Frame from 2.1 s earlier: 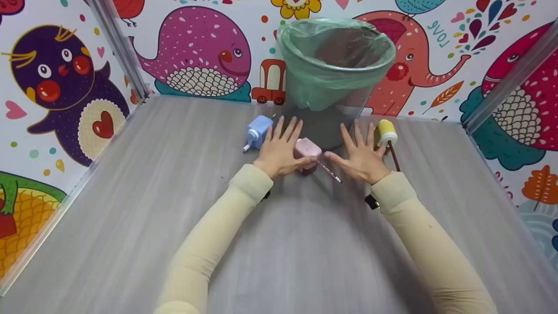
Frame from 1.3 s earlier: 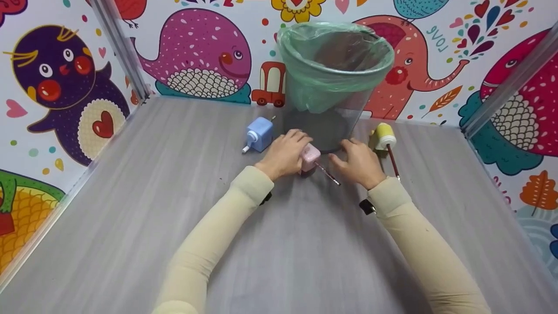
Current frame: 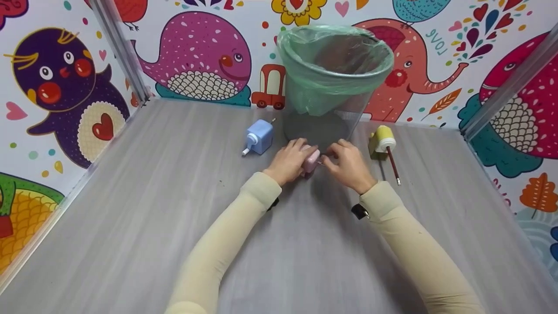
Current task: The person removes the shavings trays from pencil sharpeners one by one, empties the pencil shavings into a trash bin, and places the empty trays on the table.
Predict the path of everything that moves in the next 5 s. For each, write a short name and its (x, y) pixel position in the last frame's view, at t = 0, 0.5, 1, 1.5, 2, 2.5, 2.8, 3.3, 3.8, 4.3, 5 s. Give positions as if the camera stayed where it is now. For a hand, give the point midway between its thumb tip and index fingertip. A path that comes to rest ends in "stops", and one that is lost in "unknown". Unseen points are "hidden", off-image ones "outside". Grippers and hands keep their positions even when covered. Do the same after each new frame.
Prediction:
right hand: (324, 160) (321, 170) (319, 177) (312, 173) (312, 170) (313, 168) (311, 169) stops

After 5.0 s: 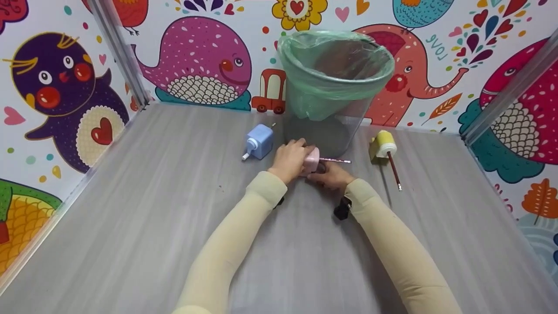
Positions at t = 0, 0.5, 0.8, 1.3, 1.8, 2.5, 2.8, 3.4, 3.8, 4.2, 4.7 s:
right hand: (308, 175) (308, 175) (308, 174) (310, 173) (310, 174) (314, 173) (315, 173) (315, 174) (314, 174) (319, 175) (329, 177)

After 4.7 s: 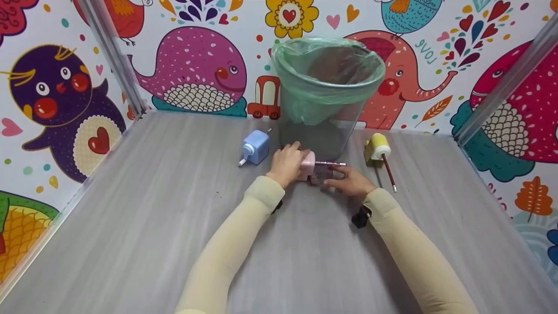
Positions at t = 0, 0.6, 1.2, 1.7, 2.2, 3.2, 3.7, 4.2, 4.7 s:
translucent pink shavings tray: (322, 174) (324, 181) (328, 171) (339, 143) (349, 123) (360, 89) (362, 80) (358, 65) (358, 65)
right hand: (325, 180) (328, 184) (333, 176) (346, 149) (357, 128) (369, 94) (373, 85) (365, 70) (359, 62)

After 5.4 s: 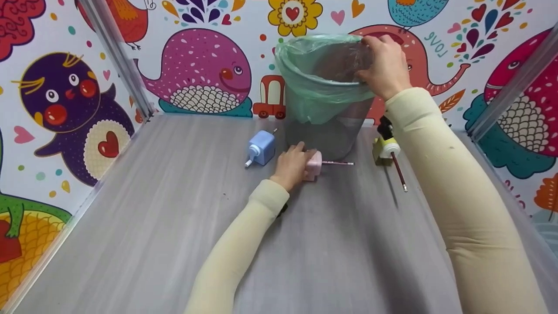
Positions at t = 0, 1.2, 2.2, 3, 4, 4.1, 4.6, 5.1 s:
translucent pink shavings tray: (358, 59) (353, 58) (347, 60) (367, 62) (347, 115) (345, 126) (338, 161) (340, 175)
right hand: (359, 60) (348, 58) (345, 63) (367, 63) (346, 122) (342, 132) (339, 168) (338, 187)

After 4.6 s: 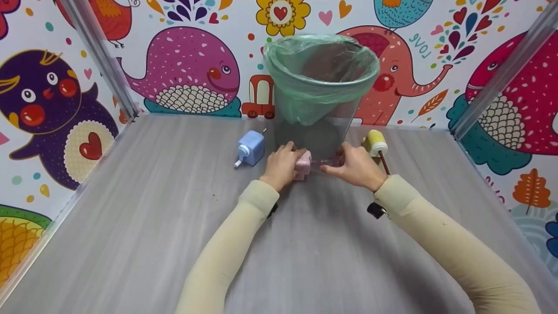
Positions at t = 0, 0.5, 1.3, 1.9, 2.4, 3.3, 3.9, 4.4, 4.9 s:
pink pencil sharpener with pencil: (302, 165) (301, 164) (300, 164) (296, 163) (294, 164) (285, 161) stops
translucent pink shavings tray: (328, 160) (330, 174) (335, 171) stops
left hand: (302, 164) (302, 163) (302, 164) (302, 165) (302, 165) (304, 164) (324, 164) (327, 166) (321, 165)
right hand: (328, 167) (328, 186) (337, 185) (334, 183) (335, 182) (350, 167) (372, 143) (374, 150) (376, 151)

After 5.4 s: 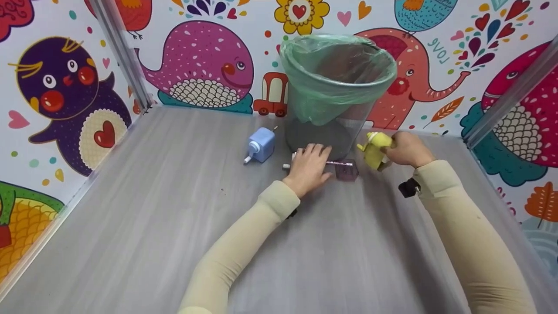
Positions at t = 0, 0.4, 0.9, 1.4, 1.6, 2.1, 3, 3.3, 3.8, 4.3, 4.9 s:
yellow pencil sharpener with pencil: (377, 150) (369, 150) (357, 154) (344, 172) (338, 179) (320, 183) (309, 182) stops
left hand: (330, 165) (329, 165) (323, 166) (318, 171) (318, 173) (315, 174) (314, 173) (314, 172) (313, 173) (315, 182) (315, 182)
right hand: (384, 154) (376, 151) (365, 155) (348, 171) (342, 177) (323, 182) (310, 180) (308, 179) (311, 179) (319, 189) (322, 201)

